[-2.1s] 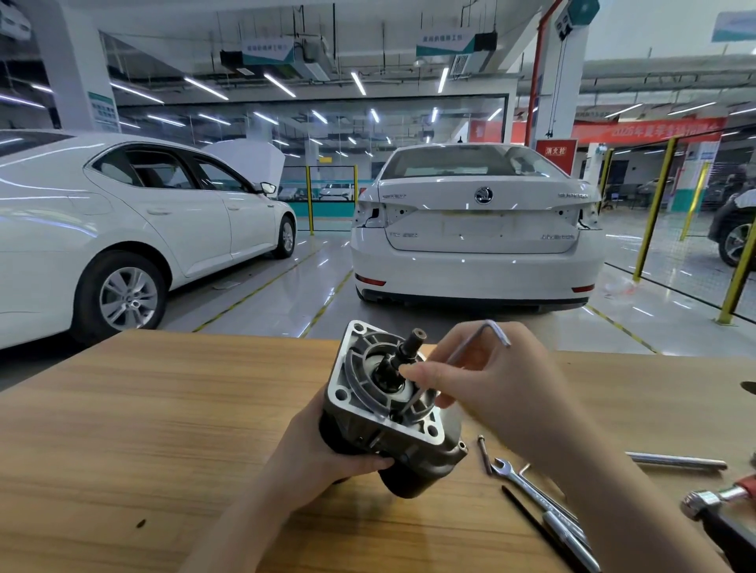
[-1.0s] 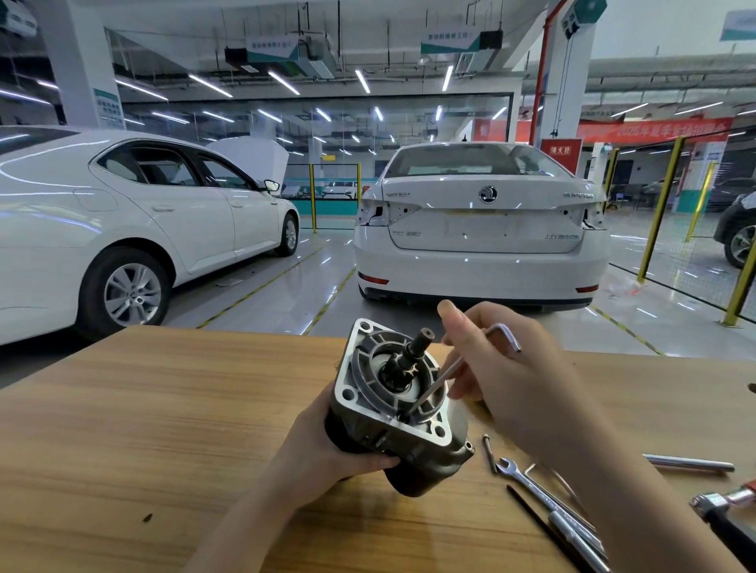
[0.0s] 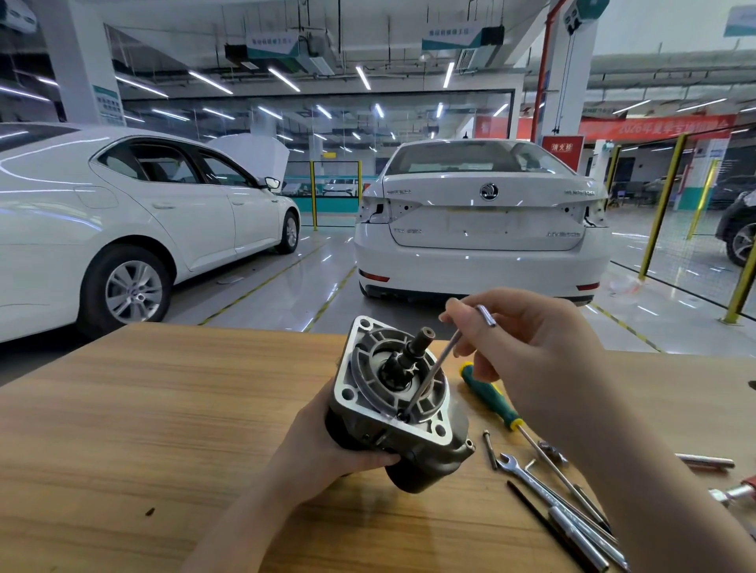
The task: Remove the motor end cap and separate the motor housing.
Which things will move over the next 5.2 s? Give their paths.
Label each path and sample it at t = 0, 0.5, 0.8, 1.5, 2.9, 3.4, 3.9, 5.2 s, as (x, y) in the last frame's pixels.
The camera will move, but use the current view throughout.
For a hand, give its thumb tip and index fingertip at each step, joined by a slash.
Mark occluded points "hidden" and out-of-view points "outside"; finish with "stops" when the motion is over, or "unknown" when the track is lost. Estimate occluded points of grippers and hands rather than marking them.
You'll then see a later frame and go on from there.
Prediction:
silver L-shaped hex key: (444, 356) (436, 364) (439, 364) (450, 358) (448, 362) (439, 363) (446, 361) (453, 369)
right hand: (440, 300)/(430, 317) (436, 316)/(439, 319) (435, 311)/(441, 313) (459, 313)/(468, 296) (495, 280)/(473, 302) (472, 289)/(448, 304) (481, 289)/(437, 295) (436, 316)/(479, 348)

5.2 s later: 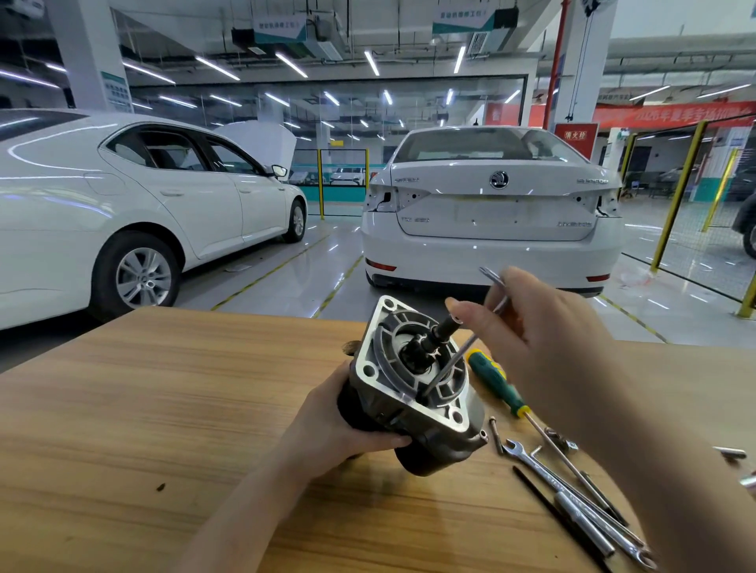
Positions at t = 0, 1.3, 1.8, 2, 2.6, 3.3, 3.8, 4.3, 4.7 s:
silver L-shaped hex key: (462, 351) (485, 351) (509, 352) (502, 360) (542, 362) (611, 393) (627, 404) (570, 404) (563, 402)
gray starter drive housing with solenoid: (419, 384) (440, 385) (430, 384) (424, 383) (427, 382) (494, 404) (493, 409) stops
black cylindrical motor housing: (353, 408) (368, 400) (365, 396) (362, 397) (364, 400) (373, 401) (318, 397) (292, 400) (295, 403)
left hand: (408, 449)/(390, 376) (423, 444)/(395, 361) (423, 439)/(396, 367) (418, 438)/(392, 371) (422, 439)/(396, 368) (415, 438)/(390, 366) (343, 428)/(332, 360) (345, 416)/(324, 350) (351, 429)/(313, 338)
right hand: (445, 296)/(489, 330) (471, 314)/(502, 335) (436, 345)/(431, 345) (420, 359)/(425, 327) (412, 398)/(436, 311) (497, 379)/(516, 343) (491, 387)/(516, 349) (478, 379)/(513, 345) (491, 384)/(516, 346)

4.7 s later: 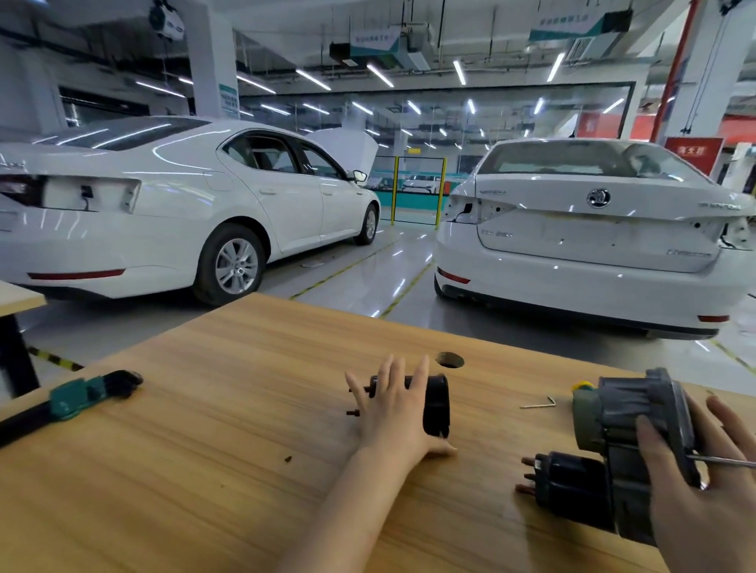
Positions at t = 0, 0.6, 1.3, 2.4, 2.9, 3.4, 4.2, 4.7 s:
silver L-shaped hex key: (730, 462) outside (505, 338) (612, 372) (563, 375) (552, 359) (525, 364) (512, 356)
gray starter drive housing with solenoid: (626, 451) (590, 426) (481, 408) (548, 456) (525, 443) (511, 430) (504, 436) (502, 433)
left hand: (455, 440)/(422, 345) (491, 391)/(468, 357) (490, 441)/(451, 331) (566, 490)/(500, 359) (566, 489)/(489, 371) (539, 470)/(464, 373) (540, 477)/(462, 371) (553, 485)/(467, 375)
right hand: (635, 425)/(663, 388) (580, 427)/(608, 367) (449, 406)/(425, 348) (531, 454)/(515, 378) (545, 388)/(567, 375) (533, 389)/(512, 380) (506, 379)/(520, 393) (489, 383)/(498, 395)

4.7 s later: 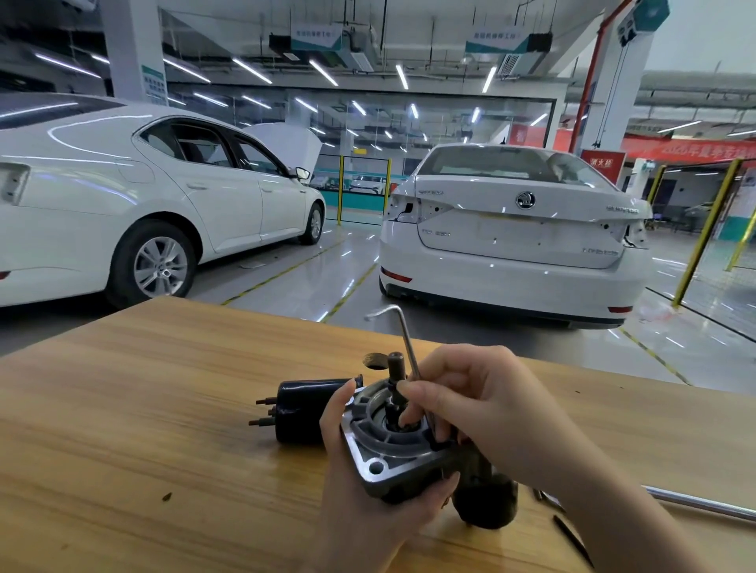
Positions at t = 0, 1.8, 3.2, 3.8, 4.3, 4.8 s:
silver L-shaped hex key: (412, 357) (416, 351) (418, 347) (416, 350) (413, 349) (427, 350)
left hand: (460, 499)/(373, 380) (443, 479)/(359, 378) stops
right hand: (388, 390)/(396, 404) (398, 382)/(385, 387) (395, 383)/(381, 391) (400, 379)/(391, 401) (401, 380)/(400, 393) (407, 368)/(409, 380)

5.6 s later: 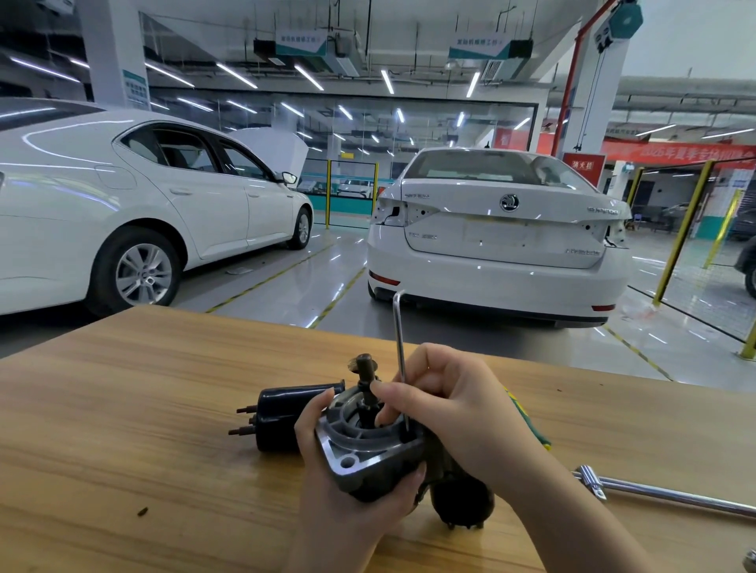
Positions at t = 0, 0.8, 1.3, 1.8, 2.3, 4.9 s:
silver L-shaped hex key: (400, 354) (406, 356) (410, 357) (413, 355) (381, 354) (554, 287)
gray starter drive housing with solenoid: (383, 443) (385, 445) (383, 443) (382, 441) (380, 439) (398, 448)
left hand: (434, 485)/(351, 386) (435, 487)/(351, 387) (434, 489)/(351, 387) (424, 481)/(349, 389) (419, 477)/(350, 390) (418, 486)/(334, 393)
right hand: (365, 389)/(391, 399) (372, 401)/(369, 398) (386, 394)/(392, 382) (387, 402)/(390, 386) (366, 400)/(368, 355) (517, 282)/(508, 315)

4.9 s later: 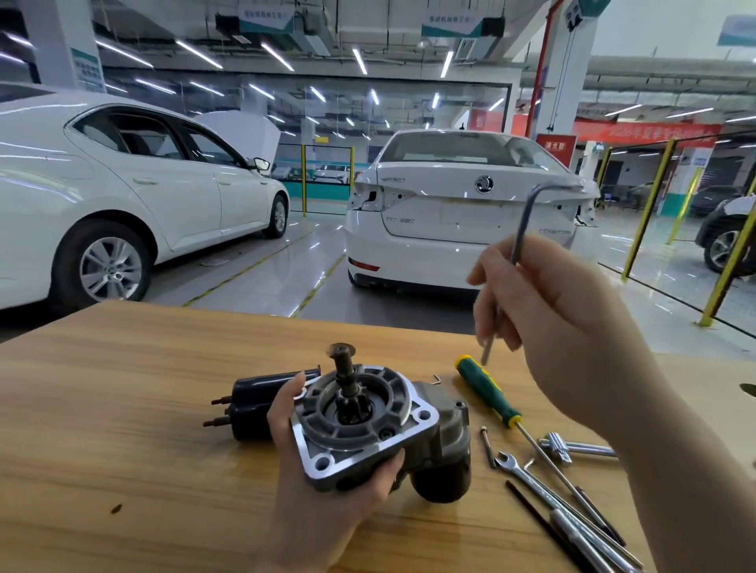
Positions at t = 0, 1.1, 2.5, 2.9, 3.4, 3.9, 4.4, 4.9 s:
silver L-shaped hex key: (513, 262) (439, 488) (428, 407) (413, 410) (482, 482) (439, 497) (432, 493) (466, 528)
gray starter drive housing with solenoid: (376, 429) (364, 425) (382, 441) (389, 447) (372, 432) (360, 424) (357, 423) (367, 424)
left hand: (396, 464)/(311, 379) (403, 468)/(321, 373) (408, 479)/(326, 375) (418, 483)/(331, 374) (405, 467)/(326, 373) (366, 451)/(316, 378) (392, 445)/(318, 375) (403, 462)/(323, 374)
right hand: (478, 259)/(471, 292) (389, 486)/(380, 495) (455, 330)/(433, 376) (387, 360)/(402, 394) (463, 397)/(446, 433) (380, 468)/(381, 477) (377, 441)/(363, 455) (405, 449)/(414, 490)

